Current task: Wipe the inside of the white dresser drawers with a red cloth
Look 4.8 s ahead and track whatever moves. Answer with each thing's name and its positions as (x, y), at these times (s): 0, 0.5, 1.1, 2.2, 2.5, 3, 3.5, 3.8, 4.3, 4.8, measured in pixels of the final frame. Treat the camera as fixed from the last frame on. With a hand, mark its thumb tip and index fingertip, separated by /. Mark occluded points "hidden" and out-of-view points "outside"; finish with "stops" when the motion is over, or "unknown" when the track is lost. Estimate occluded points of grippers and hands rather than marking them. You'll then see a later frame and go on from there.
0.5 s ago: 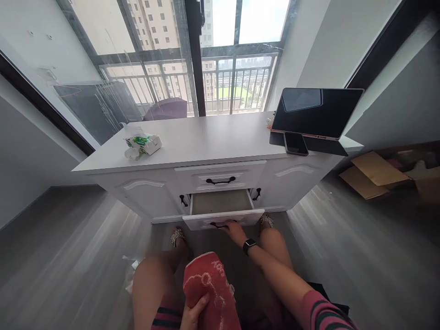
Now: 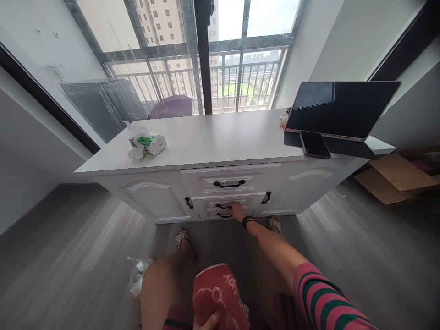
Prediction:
red patterned cloth: (219, 297) (220, 306) outside (240, 324) (242, 321) outside (226, 306) (206, 290) (209, 293) (212, 296)
white drawer with black handle: (230, 181) (230, 181) (230, 181) (230, 181) (230, 181) (230, 181) (230, 181) (230, 181) (230, 188) (232, 206)
left hand: (190, 224)/(186, 218) (216, 306)/(211, 291) outside/(244, 316) outside/(228, 314) (232, 328)/(230, 308) outside/(237, 322) (221, 306)/(223, 302) (199, 279)/(214, 268) unknown
right hand: (226, 207)/(227, 209) (231, 238)/(226, 236) outside/(250, 300) (259, 328)/(255, 317) (264, 325)/(255, 309) outside/(235, 322) (256, 288)/(254, 270) (244, 209)/(242, 201) (227, 202)/(226, 195) (229, 225)/(229, 216)

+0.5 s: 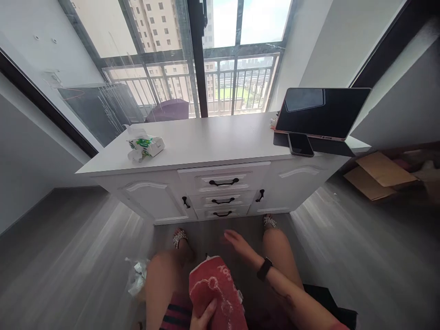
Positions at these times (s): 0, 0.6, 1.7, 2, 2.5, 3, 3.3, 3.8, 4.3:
red patterned cloth: (216, 293) (244, 314) (234, 307) (236, 305) (227, 316) (221, 292) (203, 277) (205, 280) (208, 282)
white drawer with black handle: (223, 179) (223, 179) (223, 179) (223, 179) (223, 179) (223, 179) (223, 179) (225, 186) (227, 202)
left hand: (213, 293)/(208, 281) (246, 322)/(238, 301) (226, 316)/(224, 300) (227, 312)/(225, 296) (213, 325)/(231, 303) (217, 293)/(219, 288) (197, 268)/(210, 258) unknown
right hand: (226, 233)/(222, 232) (252, 320)/(243, 287) (251, 308)/(248, 301) (255, 305)/(248, 293) (240, 320)/(229, 303) (247, 274)/(247, 258) (237, 204)/(236, 197) (222, 199)/(221, 193) (224, 219)/(224, 212)

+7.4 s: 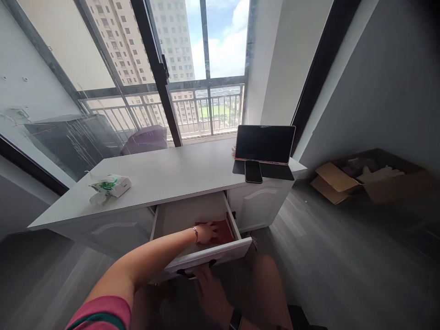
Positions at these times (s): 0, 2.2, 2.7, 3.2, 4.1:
red patterned cloth: (219, 232) (190, 218) hidden hidden (125, 240)
white drawer with black handle: (197, 259) (197, 260) hidden hidden (190, 267)
left hand: (210, 244)/(223, 239) (185, 224)/(195, 222) unknown

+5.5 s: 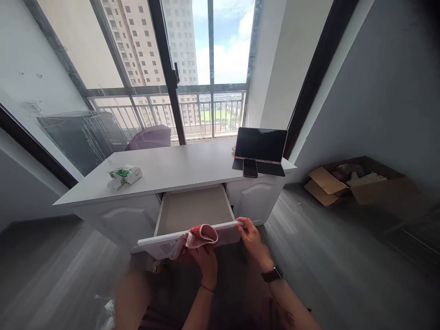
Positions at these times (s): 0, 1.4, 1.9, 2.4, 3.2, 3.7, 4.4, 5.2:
red patterned cloth: (197, 238) (203, 251) hidden hidden (163, 258) (185, 253) (200, 239) (190, 251)
white drawer with black handle: (192, 235) (196, 236) (196, 237) (197, 234) (196, 234) (198, 224) (196, 198) (196, 198)
left hand: (205, 243)/(194, 232) (199, 253)/(200, 249) unknown
right hand: (239, 224)/(237, 222) (241, 222)/(240, 223) (241, 223)/(240, 223) (241, 223)/(240, 223) (241, 226)/(243, 221) (194, 236)/(193, 235) (194, 203)/(193, 202) (204, 223)/(202, 218)

